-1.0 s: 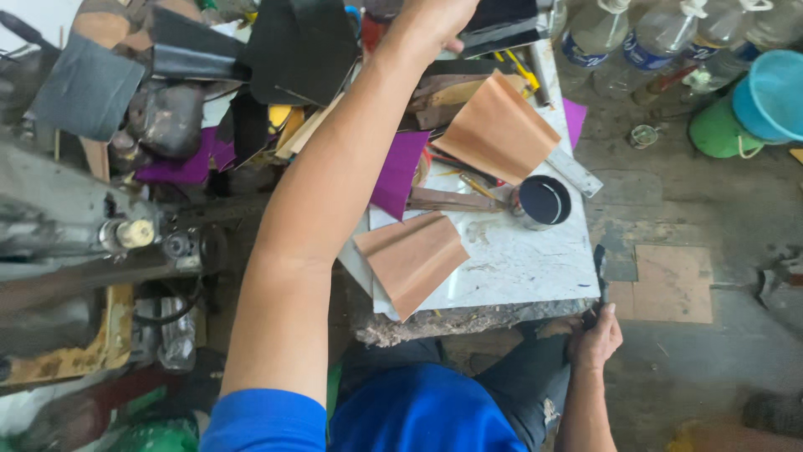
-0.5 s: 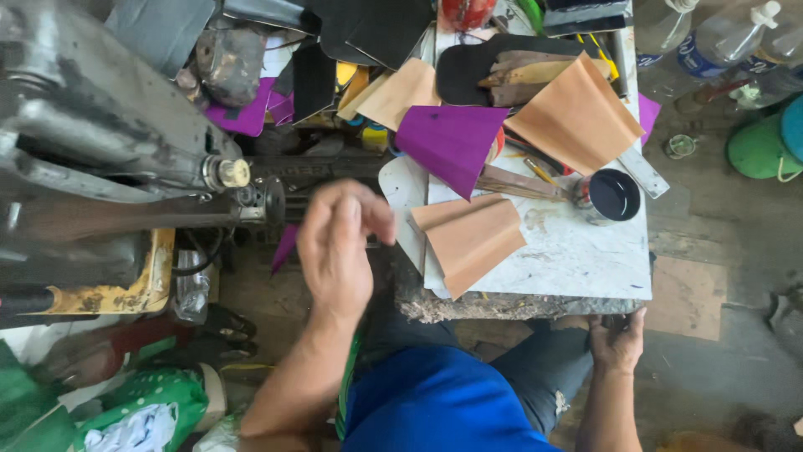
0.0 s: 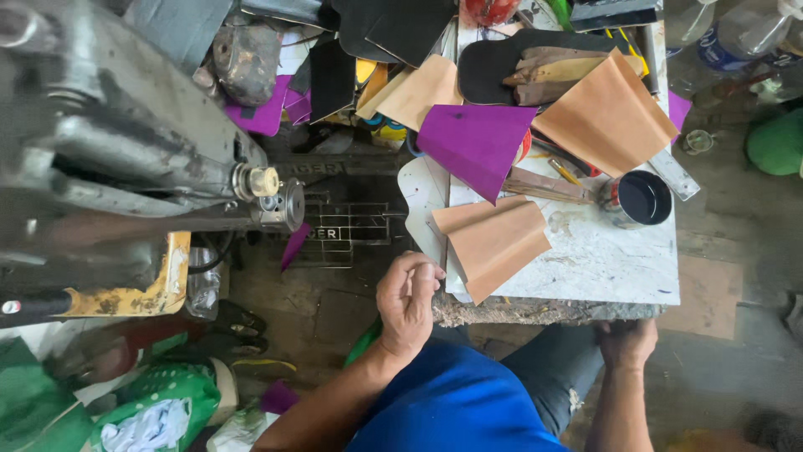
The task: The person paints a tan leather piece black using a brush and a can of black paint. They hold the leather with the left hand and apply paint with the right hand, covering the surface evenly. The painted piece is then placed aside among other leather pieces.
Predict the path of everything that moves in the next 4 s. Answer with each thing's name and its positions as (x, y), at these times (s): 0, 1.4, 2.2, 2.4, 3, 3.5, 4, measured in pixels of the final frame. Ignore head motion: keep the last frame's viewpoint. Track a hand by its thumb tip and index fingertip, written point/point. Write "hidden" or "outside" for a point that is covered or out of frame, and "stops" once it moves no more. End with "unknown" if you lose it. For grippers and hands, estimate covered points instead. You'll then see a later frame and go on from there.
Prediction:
light tan leather piece: (417, 94) (396, 111) (361, 12) (435, 67) (501, 151) (531, 152) (520, 130)
creased purple leather piece: (477, 144) (464, 149) (508, 171) (508, 171) (493, 137) (485, 120) hidden
left hand: (423, 263)/(436, 264) (392, 126)/(400, 150) (377, 72)/(394, 78) (400, 125)/(416, 151) (465, 150)/(456, 172) (500, 149)/(467, 163) (485, 118)/(464, 139)
right hand: (638, 314)/(633, 302) (636, 312)/(634, 309) (652, 309)/(640, 303) (655, 308)/(642, 302) (659, 306)/(644, 305) (659, 308)/(644, 307) (601, 317)/(642, 301)

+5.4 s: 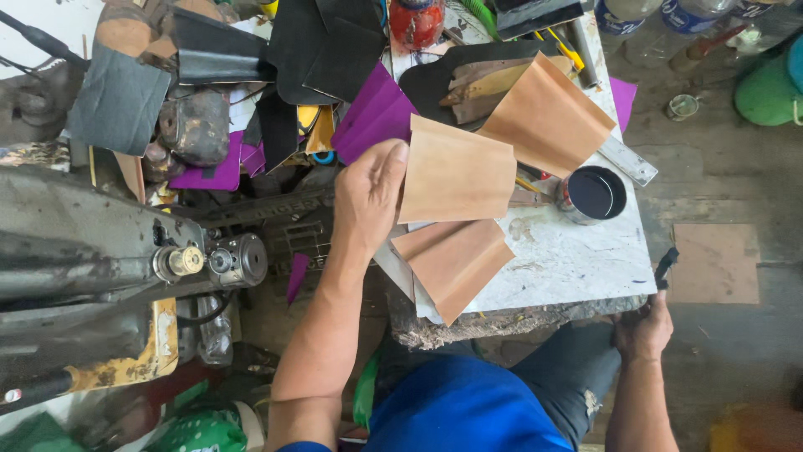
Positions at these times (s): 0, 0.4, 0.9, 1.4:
black paint brush: (664, 267) (665, 270) (667, 281) (683, 284)
left hand: (401, 156)/(414, 165) (324, 266)/(348, 280) (427, 326)/(413, 297) (455, 353)/(439, 331)
right hand: (656, 293)/(643, 289) (662, 294)/(642, 288) (651, 309)/(648, 312) (657, 305)/(660, 310)

